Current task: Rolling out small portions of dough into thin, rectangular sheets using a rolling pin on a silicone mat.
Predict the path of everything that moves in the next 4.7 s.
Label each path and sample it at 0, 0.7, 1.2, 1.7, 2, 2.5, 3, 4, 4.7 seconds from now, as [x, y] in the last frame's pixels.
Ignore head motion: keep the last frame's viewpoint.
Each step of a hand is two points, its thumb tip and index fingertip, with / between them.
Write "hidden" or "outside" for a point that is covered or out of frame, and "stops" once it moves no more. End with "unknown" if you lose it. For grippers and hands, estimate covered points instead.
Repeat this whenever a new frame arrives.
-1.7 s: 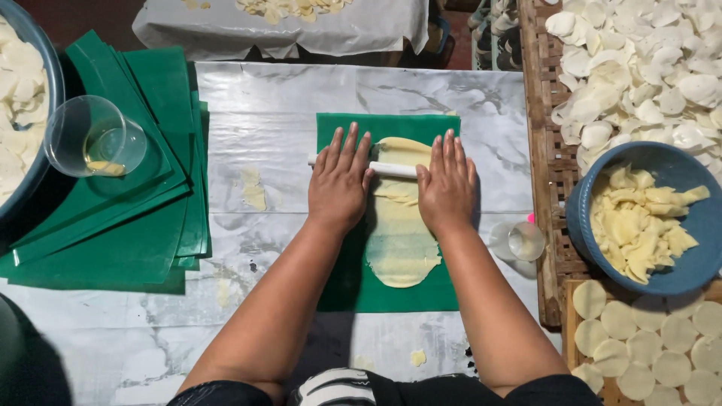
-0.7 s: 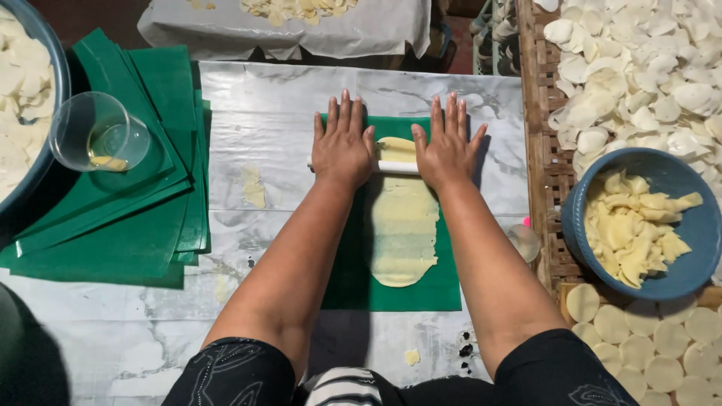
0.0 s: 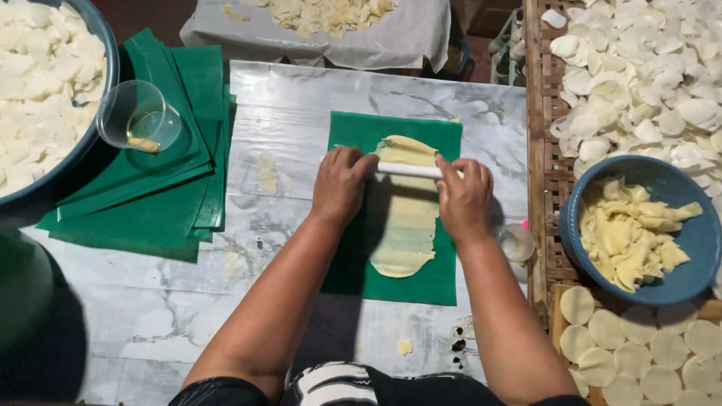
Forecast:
white rolling pin: [404, 170] [401, 160] [400, 148] [396, 163] [390, 175] [406, 152] [403, 152] [398, 146] [398, 132]
left hand: [372, 174]/[373, 165] [376, 152]/[369, 125] [374, 124]/[366, 102] [370, 167]/[373, 151] [363, 181]/[368, 168] [377, 147]/[384, 136] [381, 146]/[379, 124] [373, 121]/[364, 97] [372, 92]/[360, 65]
right hand: [437, 188]/[437, 163] [422, 165]/[443, 139] [422, 135]/[447, 114] [424, 159]/[437, 141] [405, 144]/[404, 138] [435, 139]/[442, 129] [429, 141]/[442, 121] [418, 131]/[441, 112] [416, 94]/[444, 71]

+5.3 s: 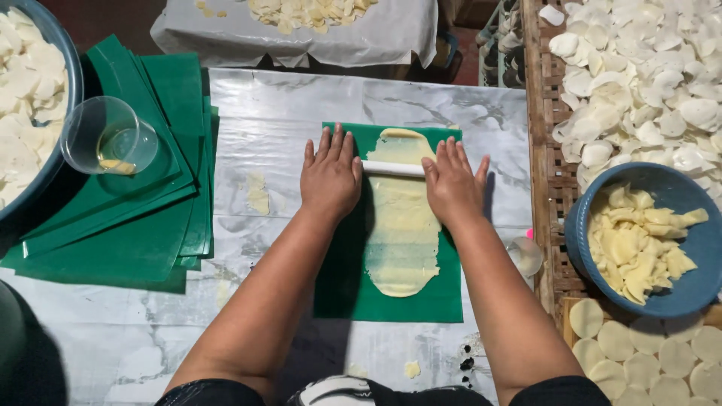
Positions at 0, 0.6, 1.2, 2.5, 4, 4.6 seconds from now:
white rolling pin: [393, 169] [389, 197] [388, 224] [392, 188] [385, 251] [389, 277]
left hand: [359, 160]/[347, 134] [355, 182]/[346, 149] [360, 203]/[353, 171] [356, 131]/[341, 99] [354, 240]/[340, 205] [360, 262]/[354, 225]
right hand: [424, 160]/[443, 139] [422, 187]/[434, 158] [416, 212]/[435, 183] [423, 131]/[439, 105] [417, 237]/[430, 211] [416, 266]/[433, 234]

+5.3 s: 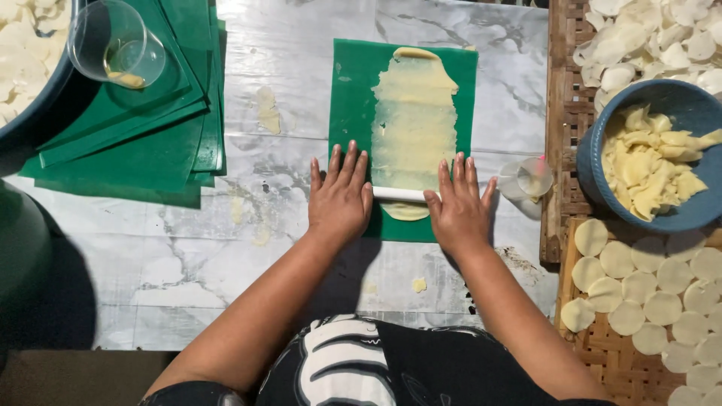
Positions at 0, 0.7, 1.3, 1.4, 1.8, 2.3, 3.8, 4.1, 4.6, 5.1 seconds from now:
white rolling pin: [397, 194] [399, 221] [399, 231] [399, 237] [415, 236] [416, 235] [417, 235] [416, 236] [403, 233] [330, 245]
small yellow dough portion: [689, 143] [689, 143] [689, 143] [689, 143] [689, 143] [671, 144] [709, 148] [641, 126] [442, 147] [355, 160]
left hand: [369, 184]/[362, 148] [367, 214]/[362, 179] [370, 224]/[371, 194] [368, 237]/[373, 209] [374, 239]/[374, 212] [372, 238]/[373, 214] [371, 239]/[370, 215] [365, 238]/[367, 218] [349, 236]/[355, 222] [296, 261]/[293, 246]
right hand: [426, 187]/[443, 159] [428, 222]/[442, 189] [424, 236]/[443, 202] [425, 249]/[445, 215] [584, 199]/[581, 198] [666, 156]/[682, 139] [682, 148]/[701, 149] [600, 150]/[618, 142] [427, 155]/[448, 133] [348, 178]/[367, 162]

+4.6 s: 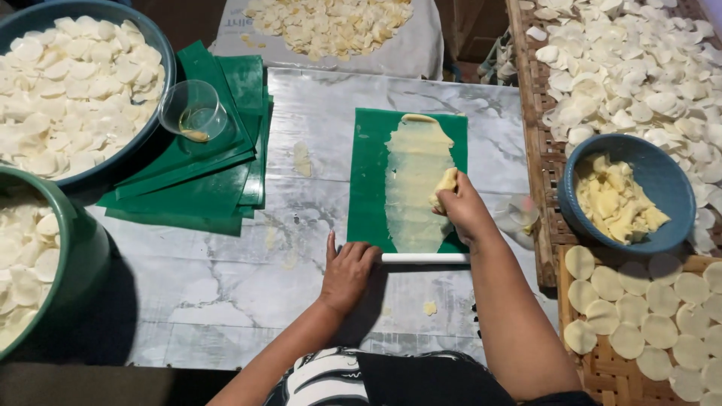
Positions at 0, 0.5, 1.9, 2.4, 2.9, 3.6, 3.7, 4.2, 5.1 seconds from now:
white rolling pin: [415, 258] [350, 270] [379, 193] [379, 190] [376, 198] [375, 205] [370, 215] [381, 193] [380, 205]
small yellow dough portion: [446, 186] [373, 196] stops
left hand: [367, 260]/[373, 248] [319, 284]/[318, 269] [353, 171]/[342, 149] [355, 165]/[344, 141] [351, 177]/[339, 151] [350, 184]/[340, 159] [350, 201]/[341, 175] [352, 177]/[348, 145] [353, 202]/[343, 176]
right hand: [433, 191]/[450, 175] [367, 211]/[383, 197] [404, 177]/[419, 156] [399, 173]/[415, 161] [388, 205]/[399, 196] [391, 189]/[406, 166] [391, 209]/[404, 183] [408, 181]/[414, 166] [402, 211]/[418, 184]

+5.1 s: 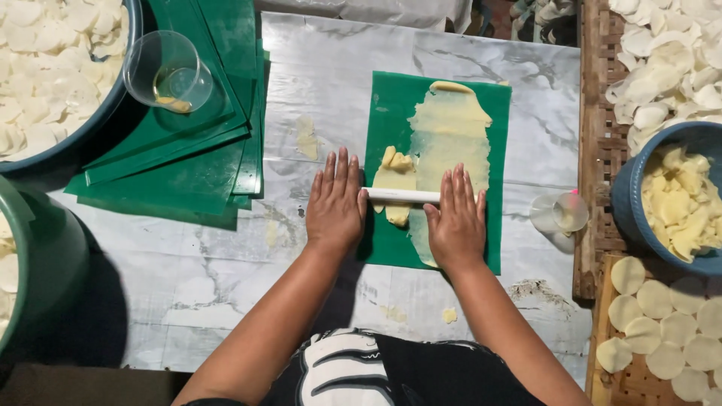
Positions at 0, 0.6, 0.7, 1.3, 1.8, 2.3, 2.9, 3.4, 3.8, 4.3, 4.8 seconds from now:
white rolling pin: [398, 195] [398, 175] [399, 185] [397, 178] [395, 204] [397, 178] [414, 178] [448, 172] [398, 215] [397, 211] [398, 188]
left hand: [366, 190]/[354, 158] [365, 133]/[348, 96] [365, 145]/[350, 111] [362, 141]/[350, 106] [364, 192]/[353, 157] [366, 149]/[353, 114] [398, 248]/[399, 218] [391, 206]/[402, 188] [367, 196]/[355, 162] [369, 197]/[356, 164] [370, 159]/[357, 123]
right hand: [424, 203]/[446, 171] [431, 141]/[454, 114] [428, 147]/[448, 121] [426, 142]/[445, 113] [427, 195]/[446, 164] [420, 149]/[434, 116] [445, 211]/[454, 202] [478, 208]/[486, 196] [423, 223]/[421, 199] [418, 212]/[435, 180] [416, 169]/[433, 136]

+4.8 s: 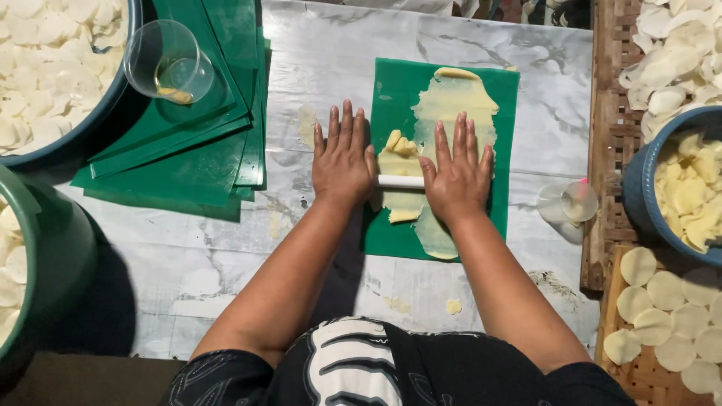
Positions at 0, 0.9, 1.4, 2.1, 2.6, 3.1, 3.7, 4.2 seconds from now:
white rolling pin: [400, 180] [399, 176] [396, 166] [397, 186] [396, 214] [430, 185] [431, 206] [400, 212]
left hand: [371, 151]/[358, 115] [367, 150]/[362, 113] [365, 134]/[355, 98] [367, 136]/[345, 102] [366, 206]/[355, 171] [386, 244]/[371, 213] [352, 202]/[346, 181] [366, 182]/[353, 151]
right hand: [418, 161]/[436, 127] [427, 191]/[430, 167] [416, 156]/[441, 122] [425, 142]/[445, 112] [428, 212]/[434, 181] [465, 225]/[467, 206] [472, 236]/[471, 217] [427, 212]/[447, 183]

